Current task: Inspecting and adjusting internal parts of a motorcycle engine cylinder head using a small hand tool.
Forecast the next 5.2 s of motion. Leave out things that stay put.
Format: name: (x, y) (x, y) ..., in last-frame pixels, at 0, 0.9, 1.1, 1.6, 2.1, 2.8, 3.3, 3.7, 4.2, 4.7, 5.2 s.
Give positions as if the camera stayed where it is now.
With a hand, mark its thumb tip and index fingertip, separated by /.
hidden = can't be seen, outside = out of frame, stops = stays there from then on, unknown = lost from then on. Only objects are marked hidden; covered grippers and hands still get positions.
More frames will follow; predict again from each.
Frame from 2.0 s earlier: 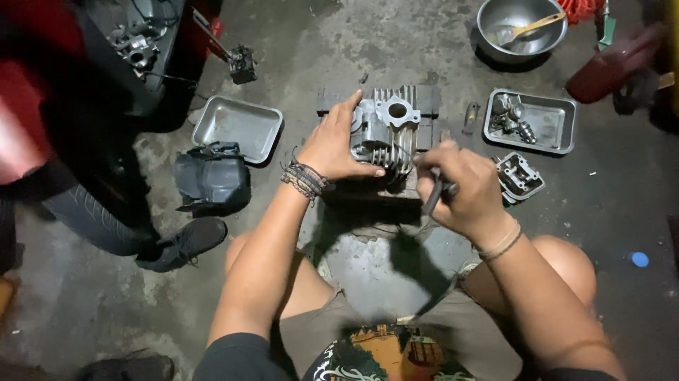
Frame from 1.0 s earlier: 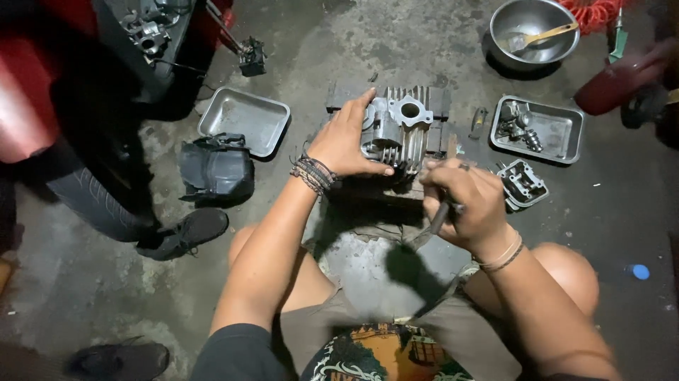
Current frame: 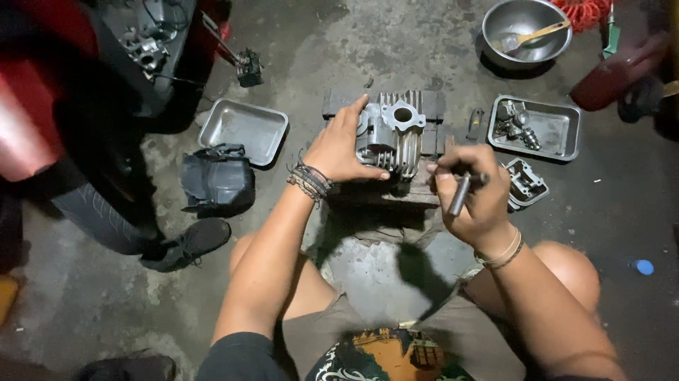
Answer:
finned metal cylinder head: (392, 133) (392, 133) (391, 133) (390, 133) (391, 133) (395, 134) (390, 128) (389, 130) (392, 129) (385, 138) (400, 148)
T-handle metal hand tool: (459, 178) (455, 183) (437, 188) (446, 194) (453, 184) (512, 153) (526, 142) (507, 136) (510, 134) (520, 130) (534, 149)
left hand: (388, 176)/(365, 95) (390, 175)/(366, 95) (389, 175)/(366, 94) (388, 176)/(365, 95) (388, 176)/(365, 94) (399, 149)/(367, 96) (378, 148)/(379, 88) (387, 143)/(337, 85) (381, 132)/(375, 89) (366, 135)/(378, 100) (379, 137)/(389, 108)
right hand: (444, 165)/(445, 164) (438, 162)/(440, 165) (419, 176)/(417, 167) (423, 179)/(421, 173) (432, 174)/(423, 172) (506, 136)/(503, 127) (518, 122)/(529, 113) (500, 124)/(505, 111) (506, 119)/(510, 110) (519, 119)/(533, 107) (521, 135)/(528, 123)

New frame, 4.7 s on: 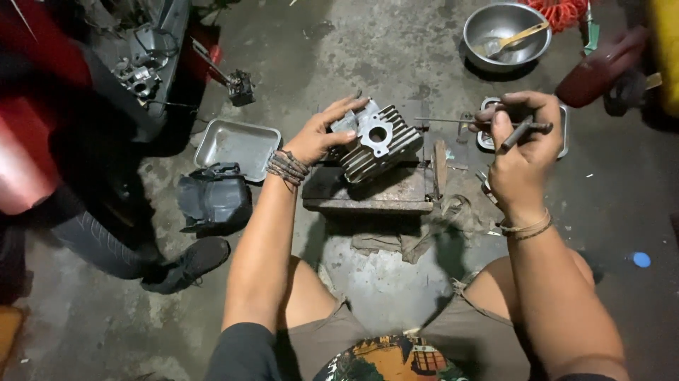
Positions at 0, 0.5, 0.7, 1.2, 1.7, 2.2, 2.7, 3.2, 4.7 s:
finned metal cylinder head: (373, 141) (388, 149) (388, 144) (392, 152) stops
T-handle metal hand tool: (501, 125) (514, 143) (502, 155) (537, 130) (539, 128) (522, 129) (498, 130) stops
left hand: (354, 139)/(365, 104) (366, 140)/(375, 111) (371, 137)/(379, 112) (381, 150)/(388, 124) (384, 149)/(391, 130) (389, 151)/(391, 130) (393, 154)/(392, 131) (388, 150)/(386, 127) (389, 148)/(387, 128)
right hand: (499, 115)/(511, 102) (501, 130)/(507, 118) (493, 139)/(496, 128) (534, 114)/(532, 96) (534, 101)/(529, 88) (519, 105)/(508, 96) (496, 109)/(485, 104) (506, 106)/(504, 94) (499, 109)/(503, 99)

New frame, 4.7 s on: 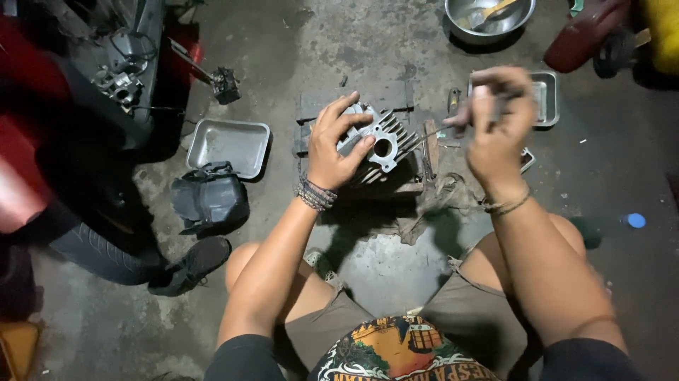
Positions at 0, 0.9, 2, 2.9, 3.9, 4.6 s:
T-handle metal hand tool: (480, 110) (541, 94) (488, 130) (483, 128) (480, 115) (482, 118)
right hand: (479, 88)/(481, 78) (541, 66)/(544, 55) (483, 100)/(473, 96) (469, 114)/(469, 80) (472, 96)/(471, 86) (481, 95)/(470, 88)

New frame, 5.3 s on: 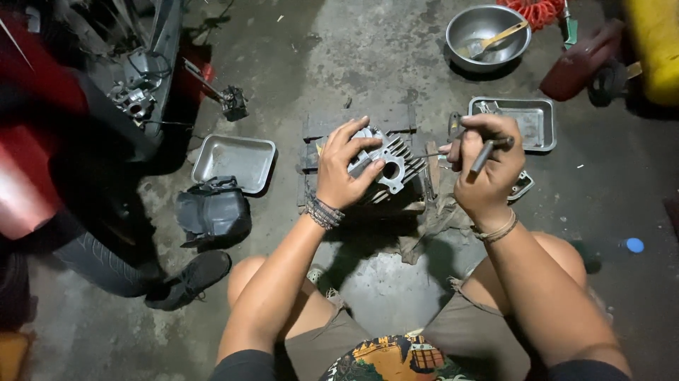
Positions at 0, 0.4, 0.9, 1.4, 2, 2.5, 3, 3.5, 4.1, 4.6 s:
T-handle metal hand tool: (475, 148) (491, 146) (484, 151) (487, 150) (483, 152) (479, 150) (479, 143) (481, 153) (520, 130) (490, 127)
right hand: (474, 126)/(465, 120) (495, 125)/(485, 116) (482, 130)/(472, 124) (486, 125)/(478, 118) (483, 126)/(475, 118) (478, 128)/(469, 121) (477, 121)/(471, 117) (478, 130)/(469, 125) (522, 105)/(510, 100) (490, 106)/(493, 98)

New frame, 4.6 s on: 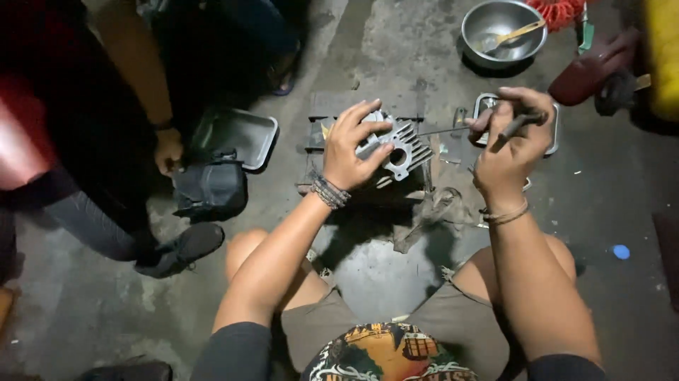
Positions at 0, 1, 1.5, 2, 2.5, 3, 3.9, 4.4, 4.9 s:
finned metal cylinder head: (392, 151) (401, 157) (397, 164) stops
T-handle metal hand tool: (501, 125) (501, 132) (494, 151) (503, 149) (499, 138) (532, 131) (482, 159) (497, 151) (487, 154)
left hand: (391, 146)/(390, 126) (397, 151)/(398, 132) (398, 159)/(396, 140) (393, 153)/(391, 133) (395, 154)/(393, 133) stops
right hand: (504, 103)/(508, 95) (500, 109)/(502, 101) (501, 118)/(493, 114) (506, 126)/(497, 113) (495, 119)/(500, 112) (533, 109)/(535, 103) (479, 128)/(475, 122) (502, 126)/(494, 118) (488, 129)/(479, 125)

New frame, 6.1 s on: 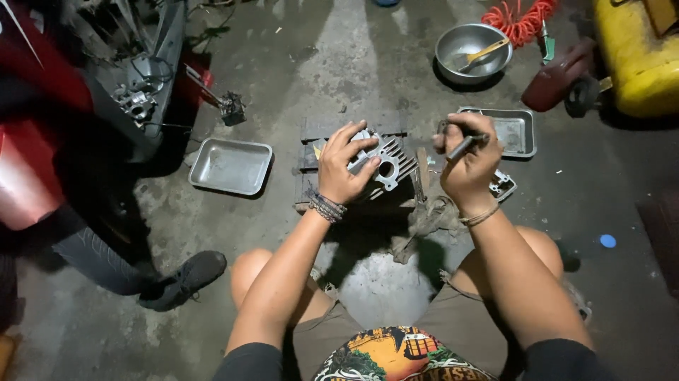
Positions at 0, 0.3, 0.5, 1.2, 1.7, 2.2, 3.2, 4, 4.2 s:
T-handle metal hand tool: (459, 141) (461, 137) (465, 139) (463, 139) (397, 134) (480, 119) (460, 128) stops
right hand: (457, 122)/(451, 119) (463, 118)/(457, 115) (463, 118)/(456, 115) (453, 139)/(459, 137) (401, 149)/(400, 136) (491, 115)/(493, 110) (471, 125)/(468, 117) (468, 120)/(470, 123) (476, 125)/(472, 117)

